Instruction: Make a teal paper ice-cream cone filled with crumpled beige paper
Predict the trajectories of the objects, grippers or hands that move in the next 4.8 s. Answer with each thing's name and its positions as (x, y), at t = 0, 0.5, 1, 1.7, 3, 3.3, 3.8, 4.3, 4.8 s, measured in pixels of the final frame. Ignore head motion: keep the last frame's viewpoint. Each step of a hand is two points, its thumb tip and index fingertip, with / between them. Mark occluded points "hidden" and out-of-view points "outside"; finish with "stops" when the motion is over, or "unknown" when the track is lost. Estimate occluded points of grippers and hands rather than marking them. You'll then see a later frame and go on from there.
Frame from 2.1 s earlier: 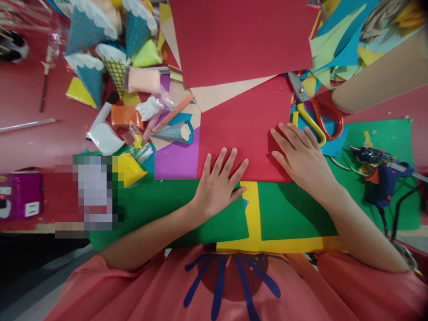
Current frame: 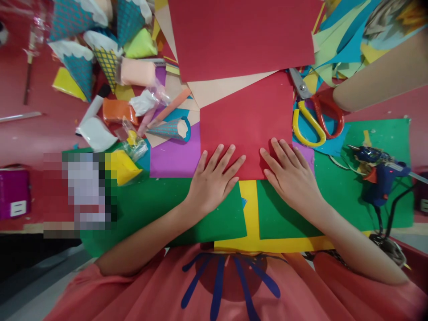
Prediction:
left hand: (236, 176)/(245, 156) (236, 176)/(246, 156) (236, 176)/(246, 155) (235, 175)/(244, 155) (198, 190)/(201, 178) (239, 167)/(240, 168) (247, 146)/(240, 142) (242, 139)/(235, 147) (239, 141)/(232, 147)
right hand: (265, 170)/(260, 150) (265, 169)/(259, 150) (265, 168)/(260, 148) (266, 192)/(255, 178) (300, 195)/(291, 179) (286, 160)/(274, 153) (272, 130)/(259, 127) (268, 136)/(245, 137) (269, 137)/(247, 139)

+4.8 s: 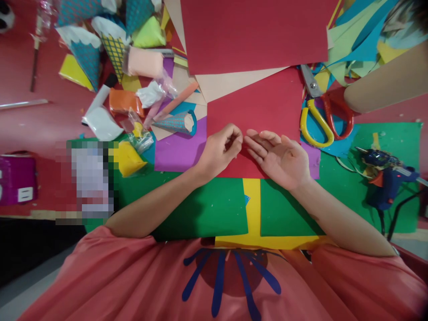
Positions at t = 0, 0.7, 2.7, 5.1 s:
left hand: (245, 137)/(238, 143) (246, 141)/(237, 147) (253, 158)/(256, 154) (233, 129)/(230, 117)
right hand: (276, 135)/(253, 136) (278, 132)/(250, 129) (327, 159)/(317, 169) (369, 178)/(359, 182)

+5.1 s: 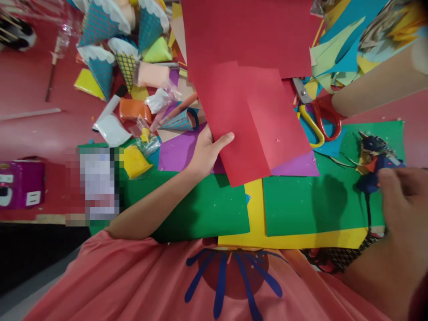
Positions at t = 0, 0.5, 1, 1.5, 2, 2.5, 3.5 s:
creased red paper sheet: (251, 120) (281, 102) (283, 94) (268, 106) (261, 91) (231, 73) (227, 84)
scissors with red and yellow handles: (311, 109) (311, 109) (311, 109) (311, 109) (311, 109) (309, 124) (392, 162)
left hand: (234, 132)/(231, 122) (239, 139)/(232, 116) (239, 140)/(242, 126) (214, 129)/(218, 120) (210, 126)/(211, 124) (199, 125)/(204, 117) (208, 132)/(201, 129)
right hand: (358, 174)/(351, 179) (288, 149)/(277, 149) (281, 141)/(261, 146) (347, 111)/(340, 107) (382, 113)/(349, 105) (306, 132)/(306, 107) (422, 148)/(361, 148)

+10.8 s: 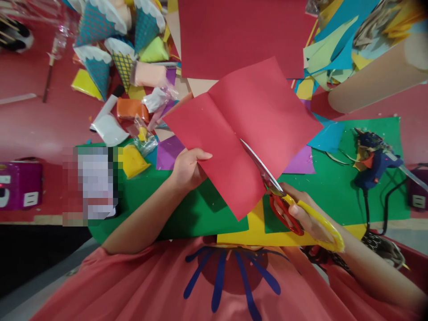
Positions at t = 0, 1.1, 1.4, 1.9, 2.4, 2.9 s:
creased red paper sheet: (254, 129) (261, 132) (259, 132) (258, 133) (261, 133) (265, 137)
left hand: (209, 153)/(218, 130) (226, 154)/(216, 135) (225, 155)/(216, 138) (224, 155)/(218, 147) (225, 156)/(218, 141) (231, 164)/(218, 151)

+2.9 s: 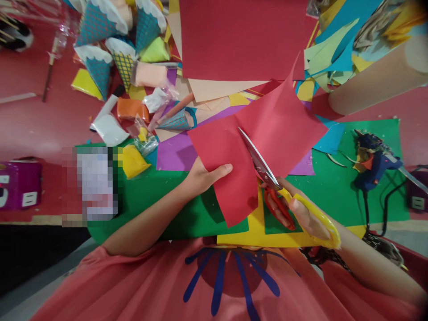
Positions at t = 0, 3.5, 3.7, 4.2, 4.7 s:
creased red paper sheet: (266, 138) (276, 137) (276, 137) (275, 137) (277, 134)
scissors with red and yellow handles: (278, 188) hidden hidden hidden (275, 166)
left hand: (231, 165)/(218, 152) (246, 176)/(243, 166) stops

